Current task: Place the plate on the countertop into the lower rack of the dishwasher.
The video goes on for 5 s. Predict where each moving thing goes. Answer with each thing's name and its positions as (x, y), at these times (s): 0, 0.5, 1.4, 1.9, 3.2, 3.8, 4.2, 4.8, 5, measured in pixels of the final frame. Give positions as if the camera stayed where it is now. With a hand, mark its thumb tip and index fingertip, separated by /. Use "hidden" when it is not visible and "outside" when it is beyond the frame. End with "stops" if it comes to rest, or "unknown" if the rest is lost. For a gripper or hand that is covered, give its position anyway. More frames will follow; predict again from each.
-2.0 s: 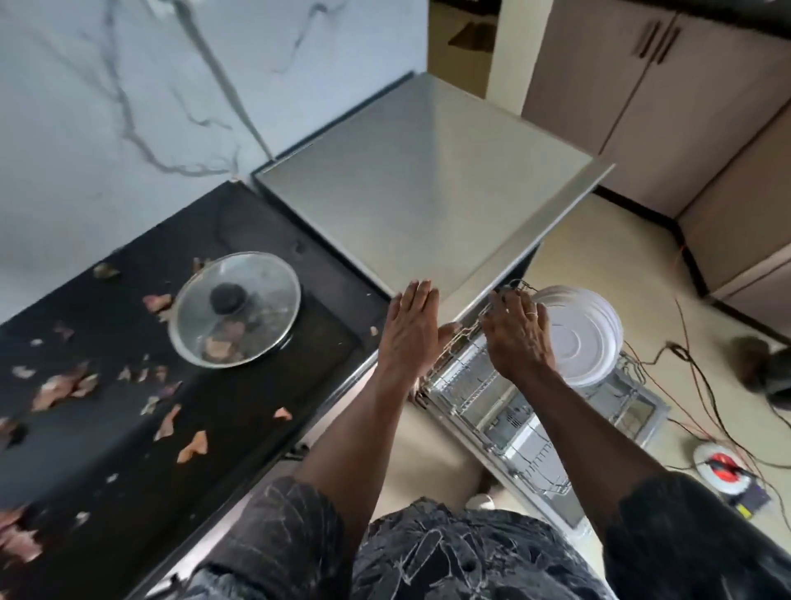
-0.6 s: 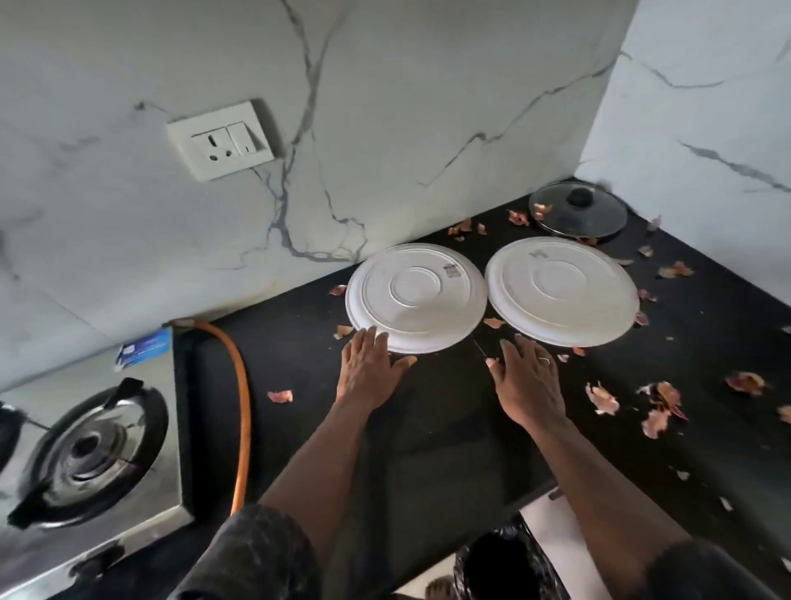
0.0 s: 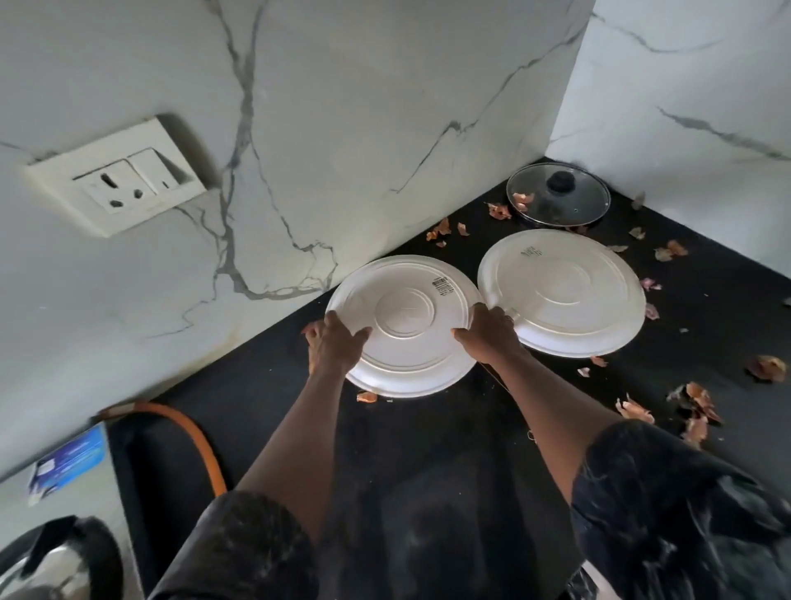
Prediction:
white plate with barcode sticker: (404, 323) (405, 325) (538, 355) (740, 475) hidden outside outside outside outside
left hand: (369, 329)/(332, 316) (368, 328)/(328, 316) (502, 355)/(457, 316) (700, 460)/(635, 383) unknown
right hand: (454, 330)/(477, 315) (458, 330)/(478, 306) (612, 390)/(652, 375) outside unknown

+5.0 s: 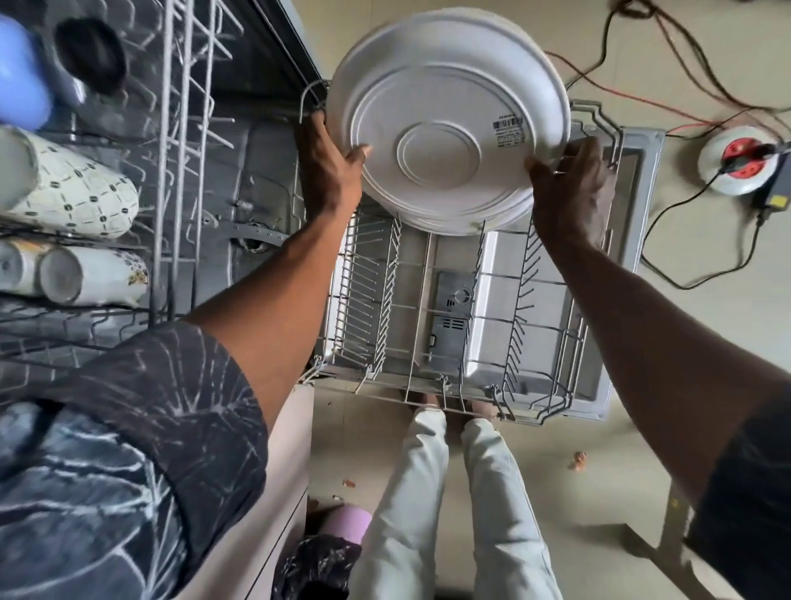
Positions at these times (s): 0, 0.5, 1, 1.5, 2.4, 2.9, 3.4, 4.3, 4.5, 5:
white plate with barcode sticker: (446, 127) (450, 162) (451, 159) (448, 169) stops
left hand: (365, 145)/(321, 118) (379, 155)/(341, 140) (387, 154)/(342, 145) (448, 263)/(394, 224) unknown
right hand: (532, 159)/(563, 156) (529, 178)/(567, 163) (536, 184)/(553, 183) (486, 268)/(501, 221) outside/(122, 552) unknown

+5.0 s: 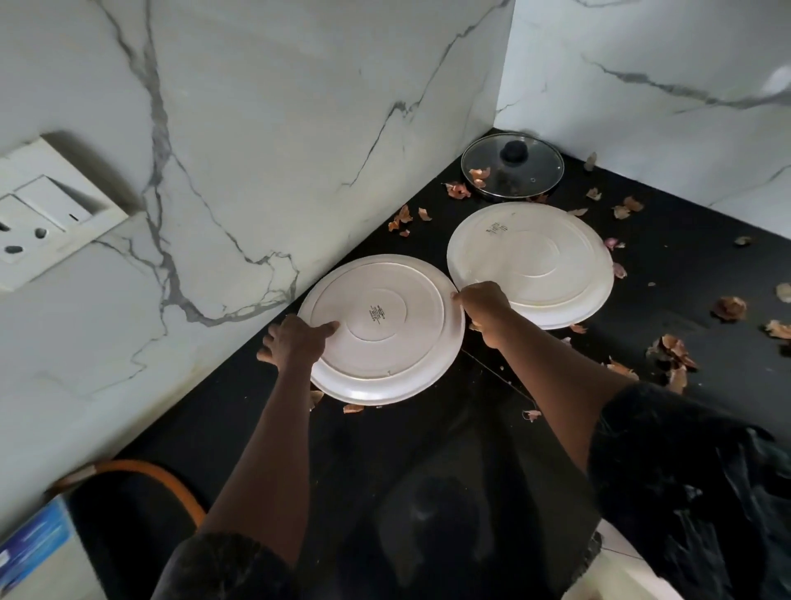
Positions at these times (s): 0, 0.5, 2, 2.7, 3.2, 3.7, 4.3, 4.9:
white plate with central logo: (379, 327) (410, 321) outside outside outside outside outside outside
left hand: (335, 323)/(296, 327) (368, 316)/(336, 322) outside outside outside outside outside outside
right hand: (454, 294)/(460, 296) (474, 299)/(495, 298) outside unknown

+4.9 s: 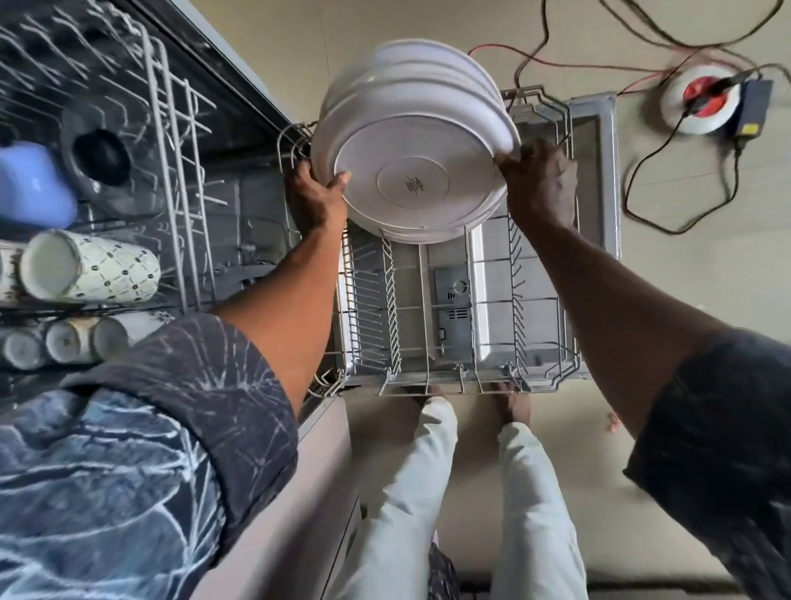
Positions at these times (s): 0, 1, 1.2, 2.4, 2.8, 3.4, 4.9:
white plate with central logo: (414, 167) (415, 176) (415, 183) (410, 210) stops
left hand: (345, 169)/(321, 170) (351, 180)/(331, 186) (353, 183)/(329, 187) outside/(266, 486) unknown
right hand: (502, 153)/(518, 157) (489, 163)/(508, 171) (493, 171)/(508, 174) (479, 495)/(455, 371) outside outside outside

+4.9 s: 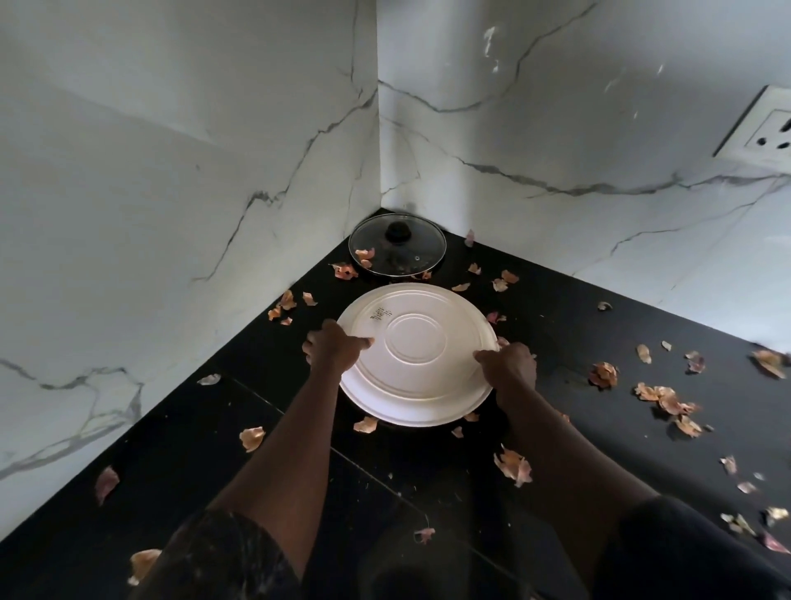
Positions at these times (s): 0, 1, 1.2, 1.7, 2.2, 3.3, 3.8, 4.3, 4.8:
white plate with off-center print: (417, 351) (540, 404) (654, 451) outside outside hidden outside outside outside
left hand: (369, 339)/(331, 326) (449, 371)/(416, 339) (538, 390)/(502, 359) outside outside unknown
right hand: (473, 352)/(497, 350) (615, 413)/(648, 399) (738, 468)/(774, 470) outside unknown

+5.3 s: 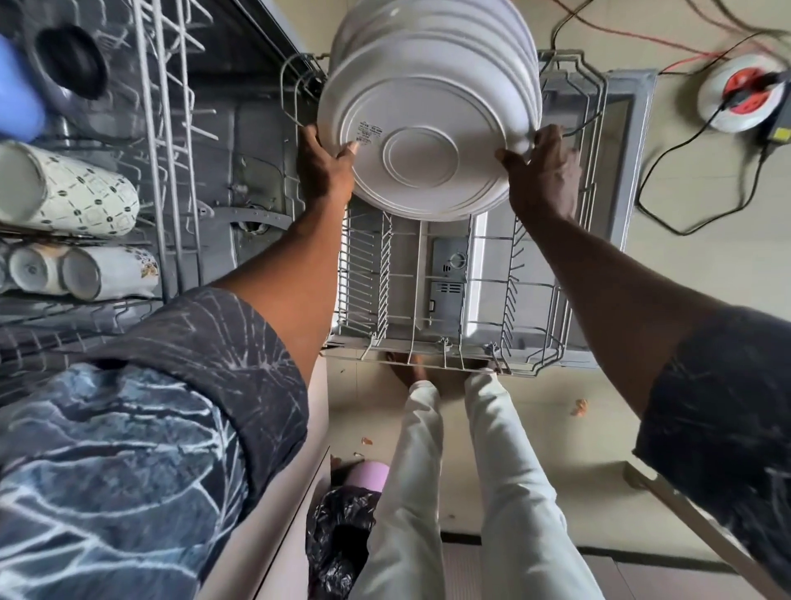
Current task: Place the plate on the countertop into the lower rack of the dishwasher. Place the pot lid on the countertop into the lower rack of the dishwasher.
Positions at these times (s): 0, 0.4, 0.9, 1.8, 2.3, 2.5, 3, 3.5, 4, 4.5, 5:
white plate with off-center print: (425, 134) (427, 144) (430, 148) (415, 152) stops
left hand: (352, 140)/(316, 131) (357, 144)/(325, 139) (363, 148)/(328, 133) (423, 228)/(391, 204) (372, 386)/(301, 306) (272, 471)/(191, 328) unknown
right hand: (504, 148)/(534, 140) (502, 155)/(526, 158) (510, 159)/(538, 160) (491, 232)/(503, 205) (468, 364)/(469, 272) (406, 370)/(412, 229) unknown

